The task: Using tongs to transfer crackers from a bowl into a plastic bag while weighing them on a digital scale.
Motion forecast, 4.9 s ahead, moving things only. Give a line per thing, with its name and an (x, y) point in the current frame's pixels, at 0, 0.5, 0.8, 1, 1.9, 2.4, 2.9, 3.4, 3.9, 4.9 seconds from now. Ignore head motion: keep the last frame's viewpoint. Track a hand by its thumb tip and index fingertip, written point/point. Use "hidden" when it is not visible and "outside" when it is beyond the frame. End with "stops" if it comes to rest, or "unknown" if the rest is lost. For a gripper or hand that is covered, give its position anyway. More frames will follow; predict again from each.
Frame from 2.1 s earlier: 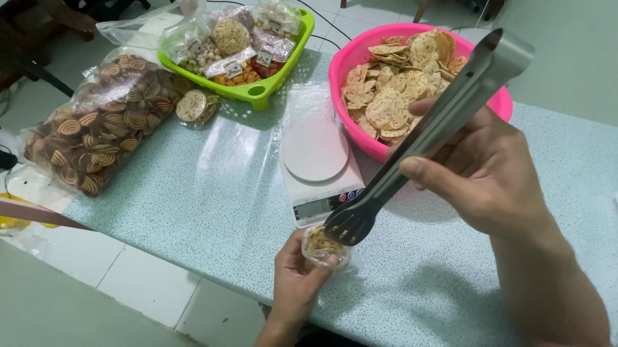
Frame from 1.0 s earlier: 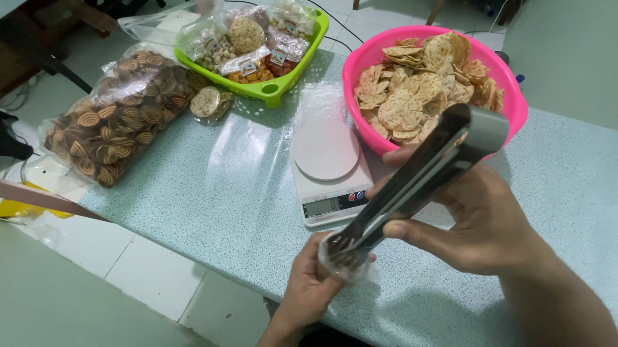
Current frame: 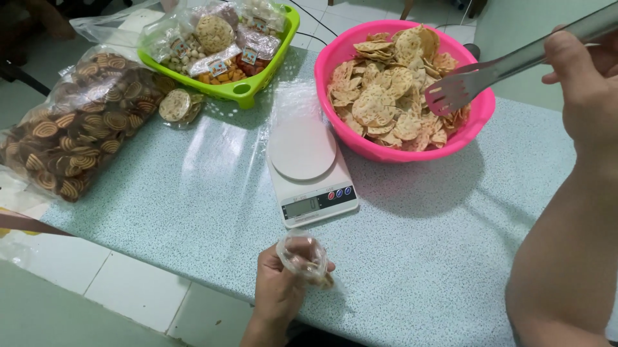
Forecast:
metal slotted tongs: (546, 50) (559, 43) (551, 59) (547, 67) (436, 141) (425, 164) (395, 182) (465, 128) (393, 187) (516, 106)
small clear plastic bag: (305, 259) (311, 258) (310, 257) (315, 256) (318, 260) (305, 255) (307, 258) (299, 260) (315, 266) (308, 147)
round speckled cracker: hidden (456, 92) (409, 111) (389, 119) (316, 253) (298, 245) (294, 258) (285, 251) (308, 270) hidden
left hand: (304, 258)/(316, 251) (307, 250)/(320, 250) (317, 264)/(318, 249) (317, 261)/(322, 242) (321, 267)/(328, 244) (296, 256)/(306, 234) (311, 258)/(310, 243) (296, 257)/(294, 248) (331, 276)/(325, 247) (293, 163)/(306, 134)
right hand: (556, 36)/(562, 28) (534, 38)/(560, 43) unknown

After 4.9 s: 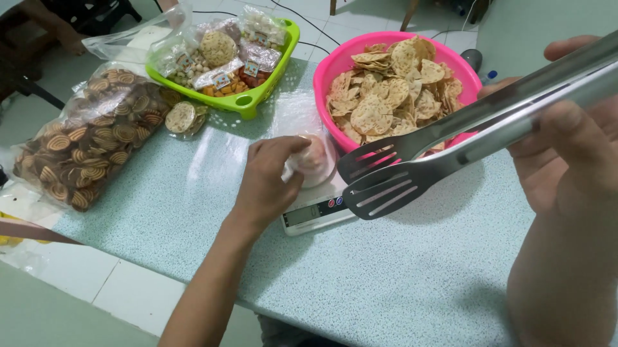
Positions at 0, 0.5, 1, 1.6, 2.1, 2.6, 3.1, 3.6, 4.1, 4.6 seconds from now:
metal slotted tongs: (507, 118) (517, 98) (525, 95) (541, 65) (555, 51) (565, 49) (524, 63) (544, 70) (402, 162) (351, 193)
small clear plastic bag: (309, 157) (301, 156) (301, 156) (287, 231) (338, 260) (335, 275) (336, 273) (336, 276) (353, 294) (338, 278)
small speckled cracker: hidden hidden hidden hidden hidden hidden (441, 128) (408, 110) (352, 279) (331, 277)
left hand: (295, 173)/(307, 145) (205, 160)/(200, 148) (228, 175)/(223, 167) (274, 188)/(290, 199) (339, 256)/(332, 239) (326, 263)/(333, 247) (326, 261)/(335, 249) (325, 263)/(334, 245) (353, 294)/(365, 279) (338, 270)/(335, 249)
right hand: (548, 109)/(547, 50) (607, 88)/(558, 60) (617, 79)/(551, 53) (569, 56)/(604, 17) (517, 57)/(587, 22) (533, 49)/(601, 11) (485, 78)/(537, 43) (600, 46)/(575, 46) (391, 191)/(384, 118) (339, 227)/(338, 178)

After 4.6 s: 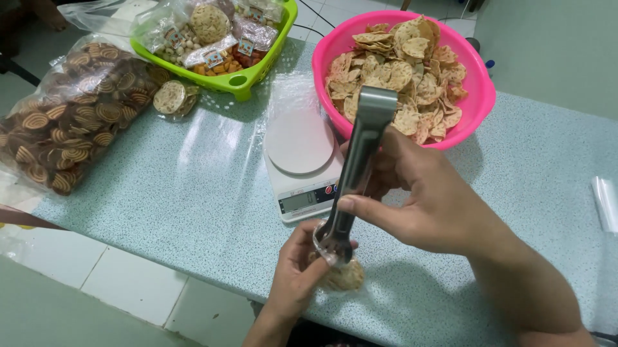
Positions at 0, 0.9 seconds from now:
metal slotted tongs: (355, 173) (381, 194)
small clear plastic bag: (337, 262) (338, 280)
left hand: (337, 254)/(334, 233) (353, 281)/(328, 243)
right hand: (342, 209)/(342, 158) (358, 241)/(362, 202)

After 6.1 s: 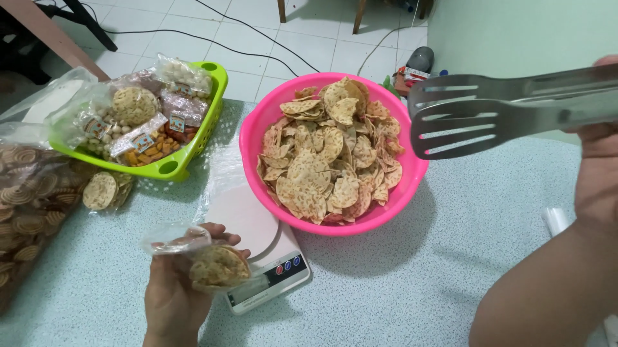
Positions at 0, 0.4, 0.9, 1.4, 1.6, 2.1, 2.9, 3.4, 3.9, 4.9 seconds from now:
metal slotted tongs: (560, 101) (467, 106) (458, 123) (462, 117) (460, 121) (478, 107) (498, 89) (507, 126) (428, 186) (371, 227)
small clear plastic bag: (205, 260) (167, 266) (213, 235) (227, 239) (227, 239) (231, 240) outside (255, 315) (244, 320) (240, 336)
round speckled crackers: hidden hidden hidden hidden hidden hidden (369, 142) (334, 182) (290, 266) (267, 294)
left hand: (159, 249)/(211, 230) (165, 280)/(150, 239) (219, 236)/(215, 219) (245, 292)/(227, 247) (262, 274)/(250, 227) (252, 259)/(257, 248) (271, 323)/(274, 299) (272, 275)/(284, 248) (260, 291)/(274, 265) (265, 331)/(283, 264)
right hand: outside (490, 97)/(501, 44) (473, 116)/(489, 64) (477, 111)/(468, 90) (471, 110)/(499, 64) (502, 96)/(527, 48) (491, 80)/(519, 67) (588, 110)/(531, 101) (453, 179)/(452, 112) (344, 268)/(344, 193)

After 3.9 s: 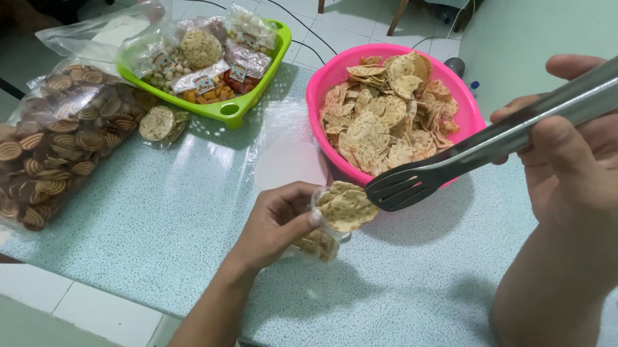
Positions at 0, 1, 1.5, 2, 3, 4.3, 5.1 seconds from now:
metal slotted tongs: (512, 133) (468, 150) (502, 149) (501, 141) (487, 137) (473, 160) (471, 169)
small clear plastic bag: (322, 229) (329, 234) (330, 225) (329, 221) (320, 235) (295, 226) (282, 218)
round speckled crackers: (347, 206) (323, 227) (329, 215) (325, 211) (319, 210) (288, 180) (283, 184)
left hand: (323, 219)/(334, 201) (330, 252)/(351, 195) (331, 242)/(339, 197) (322, 232)/(335, 214) (310, 239)/(332, 217) (280, 219)/(272, 178) (263, 199)/(246, 190)
right hand: (549, 120)/(551, 64) (433, 188)/(442, 121) (515, 160)/(534, 95) (498, 151)/(514, 91) (521, 139)/(525, 83) (509, 187)/(550, 136) (477, 198)/(518, 146)

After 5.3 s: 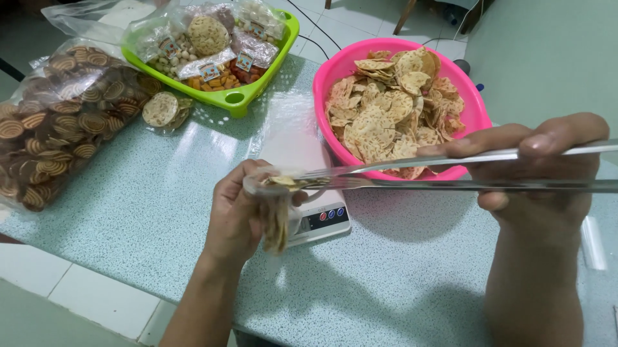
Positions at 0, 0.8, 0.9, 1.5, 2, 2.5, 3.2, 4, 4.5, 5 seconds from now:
metal slotted tongs: (464, 172) (477, 212) (471, 219) (483, 179) (474, 203) (475, 209) (507, 123) (512, 116) (528, 87) (537, 74)
small clear plastic bag: (274, 207) (304, 222) (311, 220) (317, 204) (317, 203) (317, 203) (294, 167) stops
round speckled crackers: (280, 182) (305, 227) (305, 224) (309, 206) (301, 209) (298, 208) (290, 159) (292, 165) stops
left hand: (254, 183)/(271, 188) (299, 216)/(328, 206) (308, 218)/(336, 204) (335, 237)/(318, 171) (337, 231)/(314, 168) (321, 217)/(313, 186) (284, 186)/(294, 173) (245, 178)/(252, 161) (257, 180)/(266, 166) (260, 179)/(266, 165)
right hand: (489, 199)/(531, 152) (466, 248)/(485, 201) (432, 250)/(442, 210) (465, 207)/(496, 149) (465, 236)/(494, 184) (458, 248)/(487, 189) (580, 153)/(578, 86) outside/(602, 80) (571, 105)/(590, 52) outside/(604, 37)

